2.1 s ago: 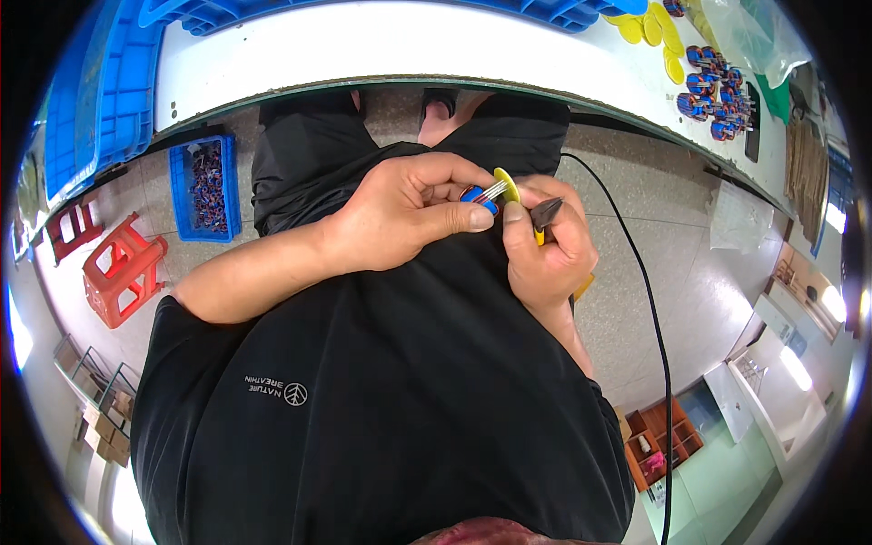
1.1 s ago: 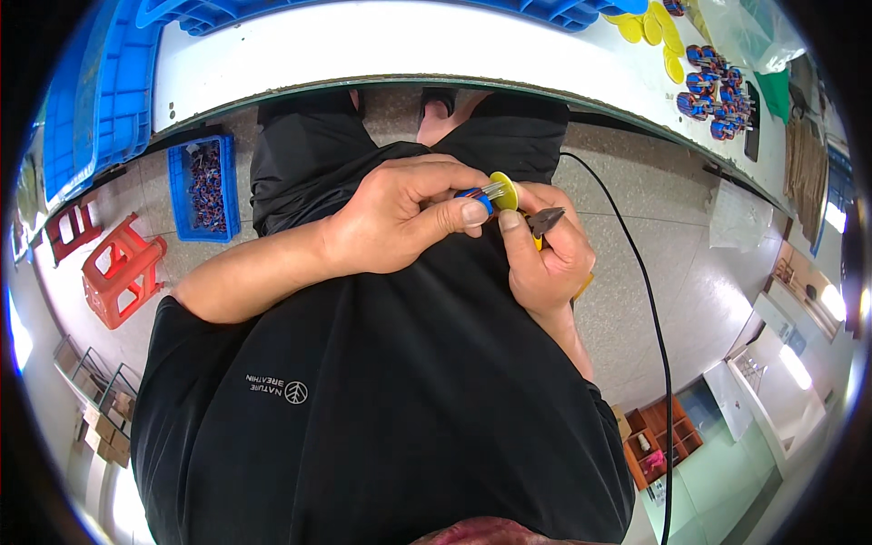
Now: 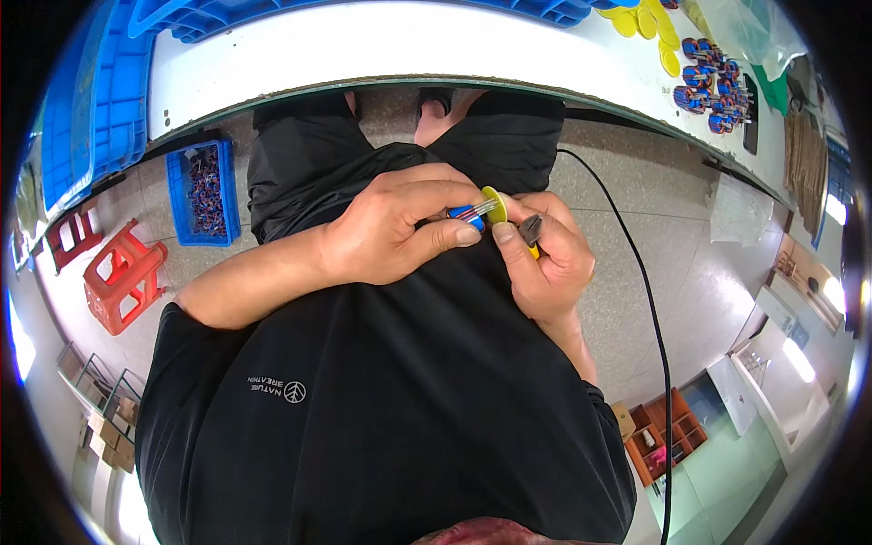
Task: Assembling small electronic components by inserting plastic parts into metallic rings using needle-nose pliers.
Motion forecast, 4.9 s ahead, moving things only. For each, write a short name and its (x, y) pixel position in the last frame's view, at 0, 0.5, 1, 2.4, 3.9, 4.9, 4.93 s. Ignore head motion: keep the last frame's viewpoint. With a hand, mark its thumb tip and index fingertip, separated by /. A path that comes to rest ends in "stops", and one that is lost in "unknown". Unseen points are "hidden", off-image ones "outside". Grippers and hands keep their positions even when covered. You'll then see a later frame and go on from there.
yellow-handled needle-nose pliers: (530, 233) (526, 240) (521, 237) (514, 219) (504, 227) stops
blue copper-wound ring coil: (466, 218) (469, 214) (465, 209) (445, 190) stops
yellow plastic disc: (493, 207) (496, 206) (496, 200) (480, 197) (473, 206) stops
left hand: (471, 236)/(482, 209) (470, 226)/(491, 204) (475, 214)/(488, 196) (458, 207)/(470, 194) (456, 210)/(464, 202) stops
right hand: (497, 229)/(494, 201) (497, 231)/(495, 201) (498, 226)/(494, 198) (473, 225)/(483, 190) (470, 231)/(475, 198) stops

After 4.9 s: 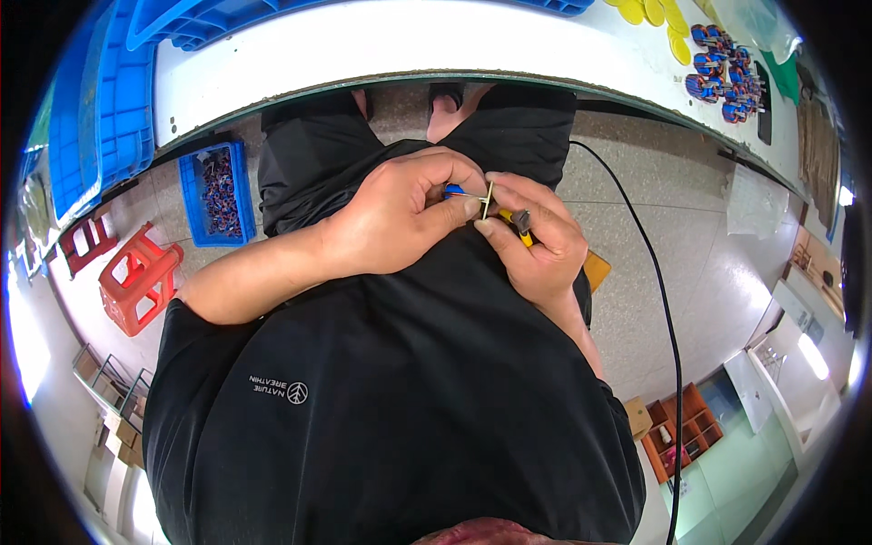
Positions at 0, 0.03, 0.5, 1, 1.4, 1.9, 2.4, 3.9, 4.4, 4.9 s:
blue copper-wound ring coil: (454, 192) (454, 193) (453, 198) (448, 203) (445, 199) (450, 205) (454, 223) (449, 219) (453, 217) (450, 229)
yellow plastic disc: (488, 199) (488, 200) (488, 204) (486, 206) (484, 204) (480, 205) (475, 210) (472, 206) (480, 204) (475, 217)
right hand: (483, 225)/(489, 195) (483, 225)/(490, 195) (483, 228)/(488, 201) (481, 229)/(486, 200) (481, 228)/(485, 201) (479, 227)/(481, 199) (475, 233)/(478, 206) (468, 230)/(473, 204) (471, 229)/(477, 198) (473, 241)/(474, 208)

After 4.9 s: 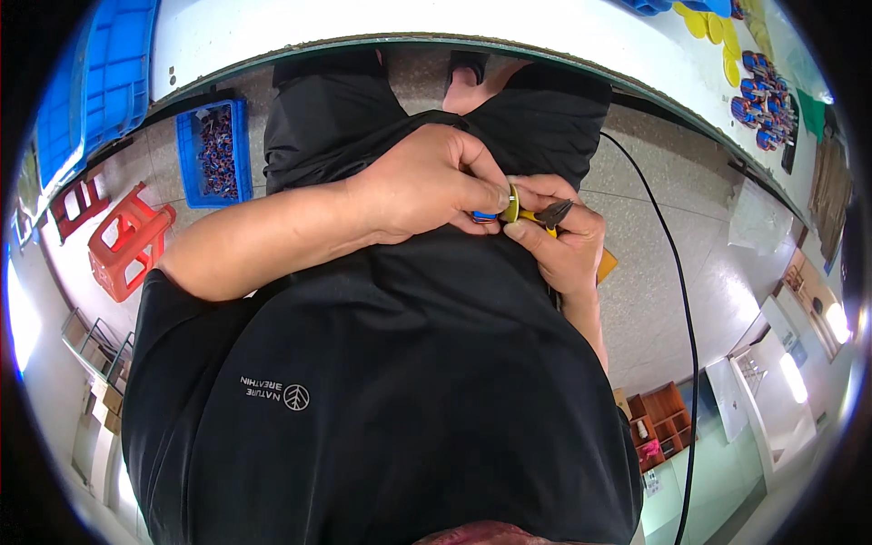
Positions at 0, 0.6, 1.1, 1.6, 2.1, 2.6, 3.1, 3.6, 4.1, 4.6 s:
yellow-handled needle-nose pliers: (549, 217) (550, 207) (546, 207) (562, 186) (577, 164) (563, 135) (519, 126) (517, 138) (532, 134) (541, 130)
blue copper-wound ring coil: (485, 214) (484, 209) (485, 207) (507, 173) (516, 152) (480, 97) (465, 112) (470, 125) (458, 121) (483, 97)
yellow plastic disc: (511, 203) (510, 198) (509, 196) (529, 172) (539, 150) (500, 87) (487, 109) (479, 101) (472, 93) (497, 83)
left hand: (503, 202)/(501, 204) (509, 192)/(505, 196) (504, 194)/(505, 197) (508, 180)/(519, 162) (509, 168)/(534, 119) (496, 125)/(508, 57) (473, 126)/(502, 90) (468, 130)/(504, 102) (446, 121)/(479, 100) (481, 124)/(488, 56)
right hand: (504, 228)/(509, 193) (504, 223)/(507, 187) (501, 221)/(505, 189) (516, 195)/(527, 162) (528, 177)/(532, 140) (543, 140)/(553, 105) (528, 144)/(526, 122) (525, 155)/(522, 137) (536, 154)/(536, 130) (506, 140)/(518, 96)

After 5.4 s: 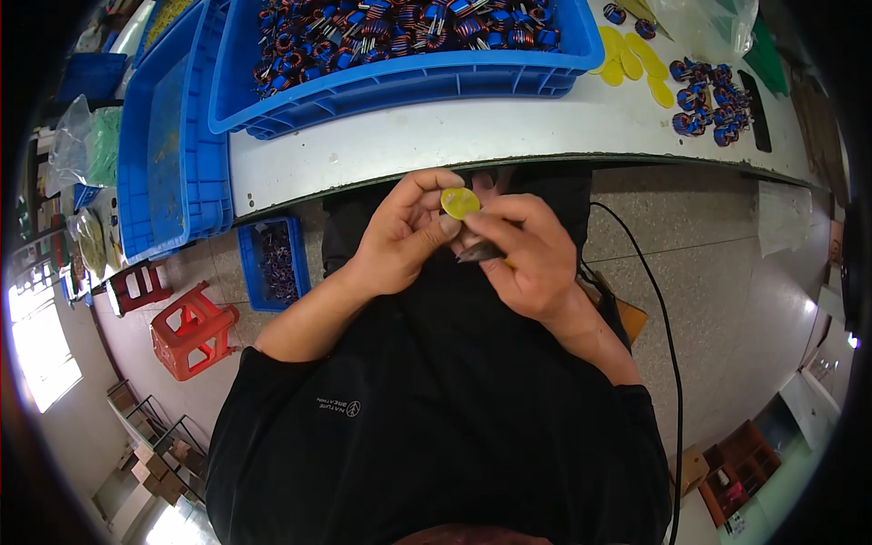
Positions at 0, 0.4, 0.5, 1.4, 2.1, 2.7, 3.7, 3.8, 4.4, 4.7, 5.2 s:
yellow-handled needle-nose pliers: (484, 251) (496, 210) (497, 213) (495, 219) (502, 249) (495, 226) (518, 196) (527, 196) (516, 205) (520, 212) (536, 188)
yellow plastic disc: (459, 203) (444, 208) (450, 208) (454, 211) (455, 242) (433, 214) (181, 217) stops
left hand: (457, 229)/(461, 181) (453, 222)/(466, 183) (457, 225)/(468, 185) (462, 233)/(469, 190) (454, 254)/(470, 219) (437, 229)/(452, 189) (177, 214)/(184, 202) (181, 217)/(189, 205) (183, 228)/(190, 214) (180, 231)/(189, 215) (185, 221)/(192, 207)
right hand: (481, 244)/(470, 215) (506, 223)/(499, 190) (509, 223)/(496, 191) (508, 225)/(495, 199) (520, 248)/(511, 230) (498, 234)/(488, 204) (506, 199)/(496, 176) (515, 200)/(505, 177) (508, 206)/(500, 181) (509, 211)/(503, 186) (526, 191)/(517, 169)

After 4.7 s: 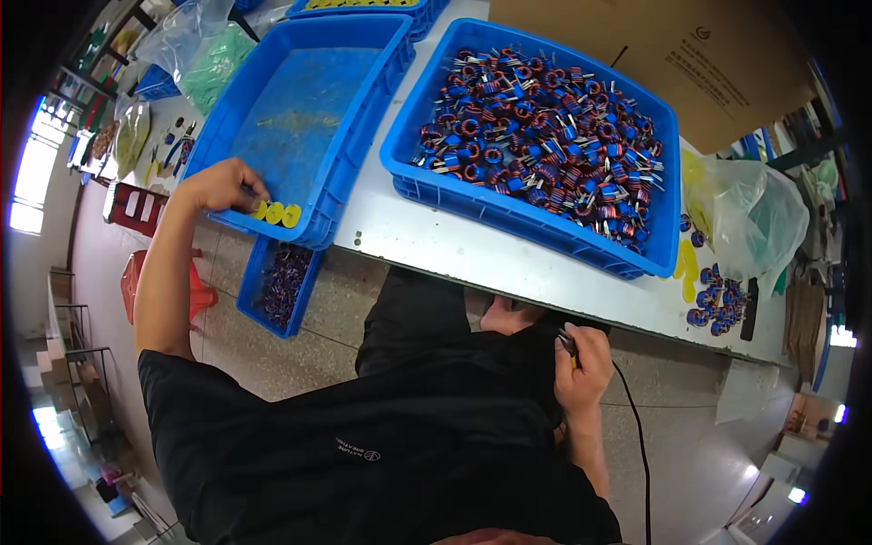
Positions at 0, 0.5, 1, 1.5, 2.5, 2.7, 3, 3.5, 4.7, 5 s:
yellow-handled needle-nose pliers: (571, 350) (585, 335) (586, 326) (585, 323) (573, 306) (575, 304) (597, 301) (577, 335) (537, 363) (542, 363)
blue copper-wound ring coil: hidden hidden hidden hidden (485, 97) (483, 95) (551, 222) (554, 307) (522, 348) (523, 345)
left hand: (250, 210)/(265, 201) (258, 204)/(271, 194) (250, 209)/(270, 200) (246, 199)/(264, 180) (483, 108)/(477, 85) (492, 118)/(487, 91) (562, 245)/(562, 206) (559, 326)/(576, 300) (525, 359)/(545, 335) (523, 362)/(540, 338)
right hand: (561, 347)/(567, 328) (575, 335)/(577, 317) (577, 322)/(575, 305) (575, 319)/(573, 303) (559, 306)/(561, 294) (561, 306)/(560, 294) (580, 313)/(577, 300) (573, 342)/(576, 324) (528, 373)/(537, 367) (534, 370)/(543, 362)

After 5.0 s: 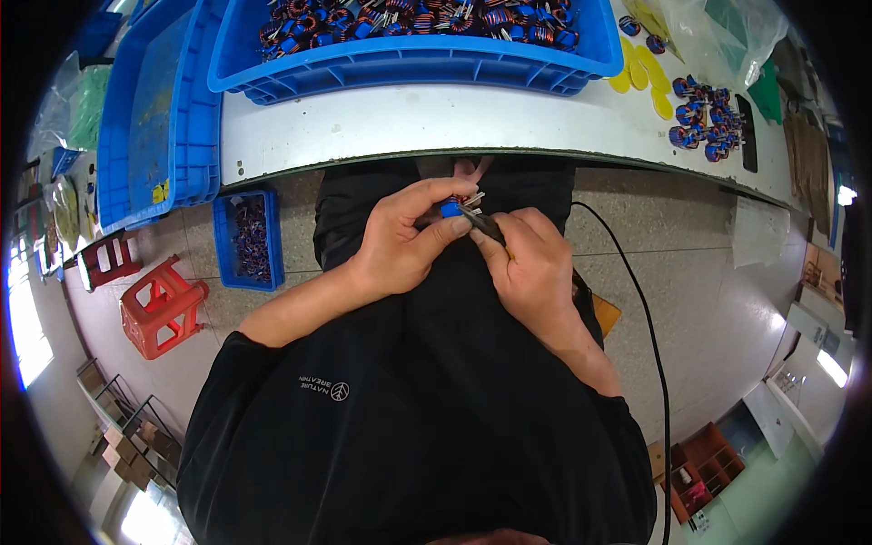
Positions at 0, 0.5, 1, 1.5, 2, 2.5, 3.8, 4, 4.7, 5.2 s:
yellow-handled needle-nose pliers: (485, 226) (499, 220) (500, 227) (617, 150) (629, 69) (637, 139) (514, 200) (512, 208) (513, 220) (519, 219)
blue copper-wound ring coil: (451, 210) (456, 214) (459, 219) (446, 194) (456, 191) (477, 191) (472, 211) (476, 219) (466, 212) (482, 236)
yellow plastic disc: hidden hidden hidden hidden hidden (618, 133) (493, 199) (495, 209) (496, 223) (502, 225)
left hand: (458, 230)/(470, 195) (465, 232)/(474, 191) (467, 241)/(478, 197) (452, 206)/(463, 175) (460, 196)/(470, 171) (469, 179)/(481, 170) (469, 201)/(479, 196) (471, 211)/(482, 203) (474, 221)/(481, 208) (479, 222)/(487, 217)
right hand: (478, 236)/(487, 223) (497, 228)/(501, 214) (498, 237)/(502, 223) (602, 156)/(611, 142) (627, 86)/(636, 73) (607, 142)/(615, 121) (495, 222)/(495, 180) (498, 232)/(496, 191) (501, 235)/(505, 194) (507, 240)/(509, 199)

